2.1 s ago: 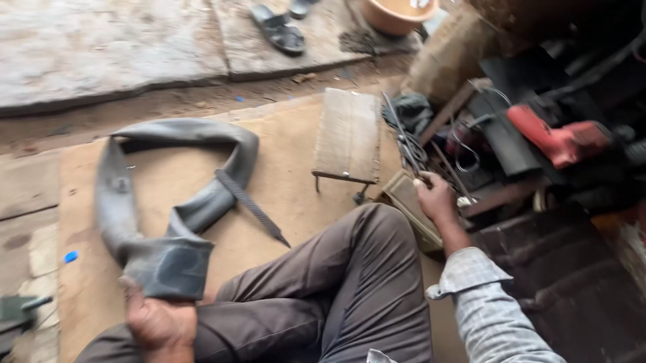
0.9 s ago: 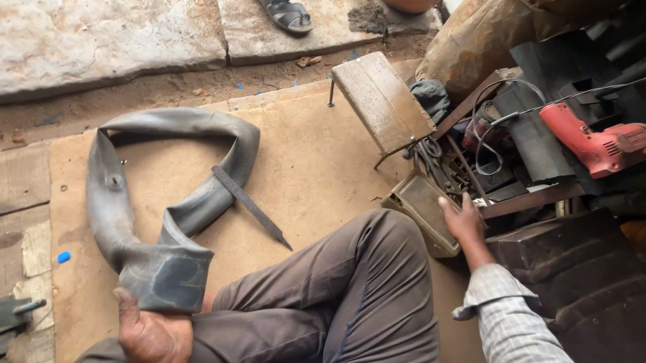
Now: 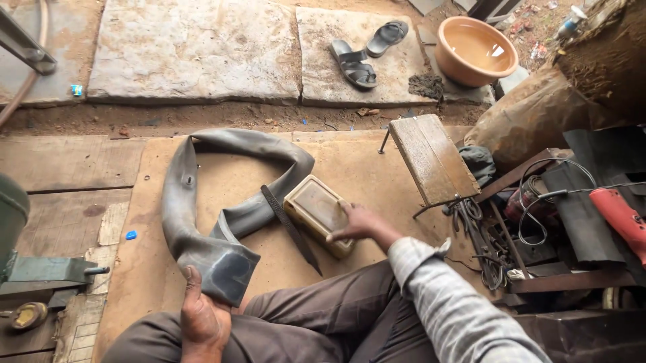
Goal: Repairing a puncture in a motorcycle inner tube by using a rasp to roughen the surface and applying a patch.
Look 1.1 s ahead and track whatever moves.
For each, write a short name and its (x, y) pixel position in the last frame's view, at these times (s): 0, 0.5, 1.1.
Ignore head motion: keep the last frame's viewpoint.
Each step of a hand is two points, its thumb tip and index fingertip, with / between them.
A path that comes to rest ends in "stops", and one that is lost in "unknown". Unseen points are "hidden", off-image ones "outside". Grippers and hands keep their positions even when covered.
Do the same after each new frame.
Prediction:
yellowish plastic repair kit box: (321, 215) (326, 222) (334, 214)
left hand: (186, 267)/(208, 251) (180, 274)/(207, 253) (191, 267)/(222, 255)
right hand: (331, 242)/(341, 200) (354, 219)/(356, 196) (390, 184)/(388, 182)

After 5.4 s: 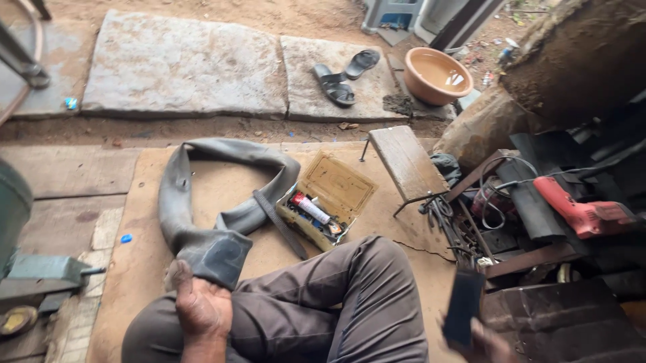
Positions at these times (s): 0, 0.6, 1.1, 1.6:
smartphone in orange case: (463, 307) (482, 210) (461, 206) (436, 290)
right hand: (477, 309)/(452, 296) (512, 227)/(464, 206) (490, 216)/(446, 200) (439, 303)/(438, 285)

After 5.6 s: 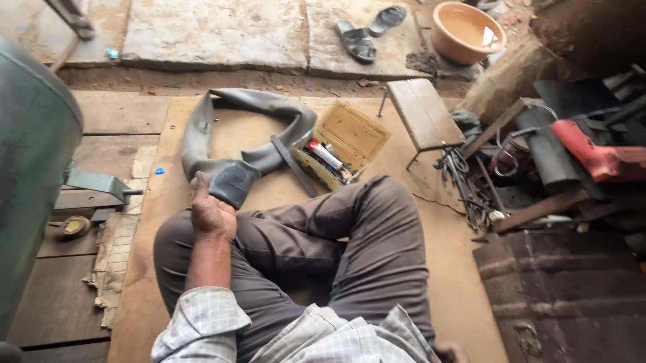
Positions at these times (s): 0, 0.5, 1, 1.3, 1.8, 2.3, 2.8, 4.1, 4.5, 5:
grey rubber inner tube: (237, 149) (239, 144) (243, 146) (243, 140) (249, 140) (243, 134) (243, 130) (244, 143) stops
yellowish plastic repair kit box: (335, 153) (335, 153) (335, 153) (335, 153) (344, 144) (341, 141) (341, 149) stops
left hand: (197, 171)/(212, 160) (198, 169)/(211, 161) (203, 173)/(214, 163) (207, 167)/(222, 160) (214, 164)/(230, 157) (229, 157)/(237, 158) (230, 155)/(235, 155) (228, 167)/(241, 165) (227, 170)/(240, 168) (255, 181)/(228, 175)

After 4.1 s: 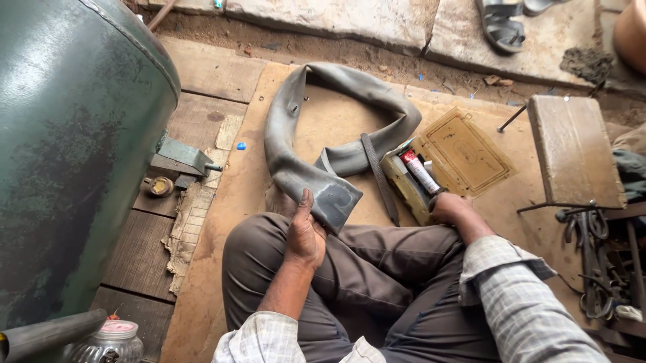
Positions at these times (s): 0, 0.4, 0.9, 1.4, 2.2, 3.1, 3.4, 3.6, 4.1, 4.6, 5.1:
small glue tube with white nozzle: hidden hidden (435, 199) (398, 200) (388, 204) (392, 209) (390, 211) (388, 209) (392, 204) stops
tiny white glue cap: hidden hidden hidden (390, 198) (383, 199) hidden hidden hidden hidden hidden (307, 191)
left hand: (304, 191)/(317, 182) (302, 192)/(316, 184) (330, 222)/(302, 199) (385, 200)/(382, 196) (385, 193)/(385, 193) (397, 202)/(382, 201) (390, 200)/(379, 203) (387, 198)/(379, 204) (394, 203)/(391, 198) (391, 195)/(382, 198) (307, 189)/(302, 196)
right hand: (433, 221)/(430, 213) (432, 208)/(426, 205) (436, 197)/(431, 197) (405, 198)/(397, 195) (387, 207)/(384, 189) (391, 208)/(383, 204) (386, 210)/(382, 209) (386, 210)/(385, 207) (391, 205)/(387, 202) (391, 206)/(388, 202) (396, 206)/(392, 203)

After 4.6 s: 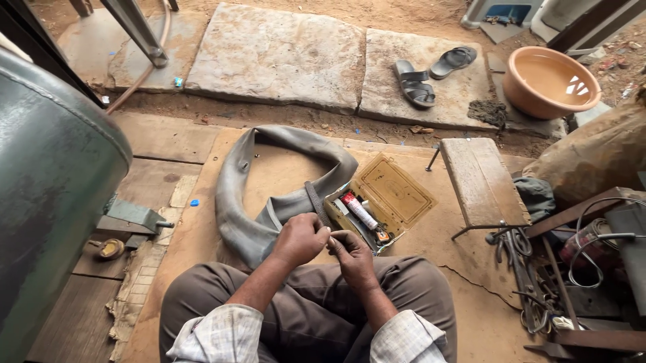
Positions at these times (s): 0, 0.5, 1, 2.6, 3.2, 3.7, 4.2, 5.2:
small glue tube with white nozzle: (332, 240) (333, 237) (328, 239) (329, 231) (324, 230) (322, 234) (325, 232) (316, 235)
tiny white glue cap: hidden (238, 234) (162, 259) (190, 251) stops
left hand: (325, 229)/(318, 233) (238, 232)/(236, 239) (164, 257)/(161, 263) (88, 332)/(90, 306) (118, 244)/(121, 233) (128, 304)/(139, 268) (239, 276)/(238, 263) (278, 258)/(277, 256)
right hand: (331, 241)/(328, 237) (334, 239)/(331, 237) (329, 240)/(326, 237) (330, 231)/(328, 231) (325, 232)/(323, 232) (322, 236)/(320, 235) (325, 236)/(323, 232) (318, 239)/(316, 232)

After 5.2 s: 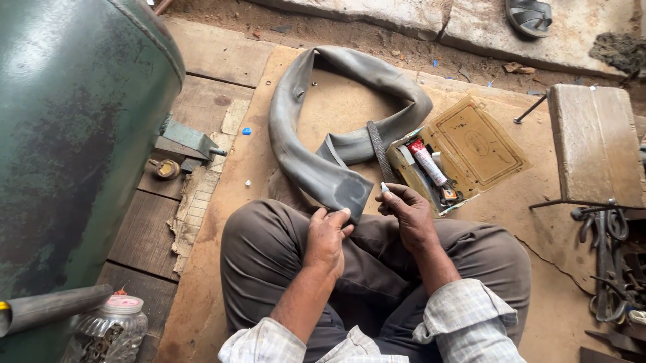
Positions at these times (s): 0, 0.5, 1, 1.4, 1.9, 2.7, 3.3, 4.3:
grey rubber inner tube: (333, 134) (334, 129) (335, 128) (329, 130) (320, 133) stops
small glue tube with white nozzle: (386, 191) (389, 189) (385, 194) (379, 200) (373, 200) (375, 196) (368, 192) (365, 192)
left hand: (346, 210)/(342, 206) (354, 206)/(346, 192) (350, 205)/(351, 192) (350, 204)/(353, 193) (349, 205)/(355, 199) (346, 198)/(351, 191) stops
right hand: (388, 195)/(385, 187) (392, 194)/(389, 186) (389, 196)/(383, 190) (384, 202)/(380, 196) (380, 201)/(375, 197) (382, 196)/(378, 192) (375, 192)/(372, 188) (371, 191)/(369, 188)

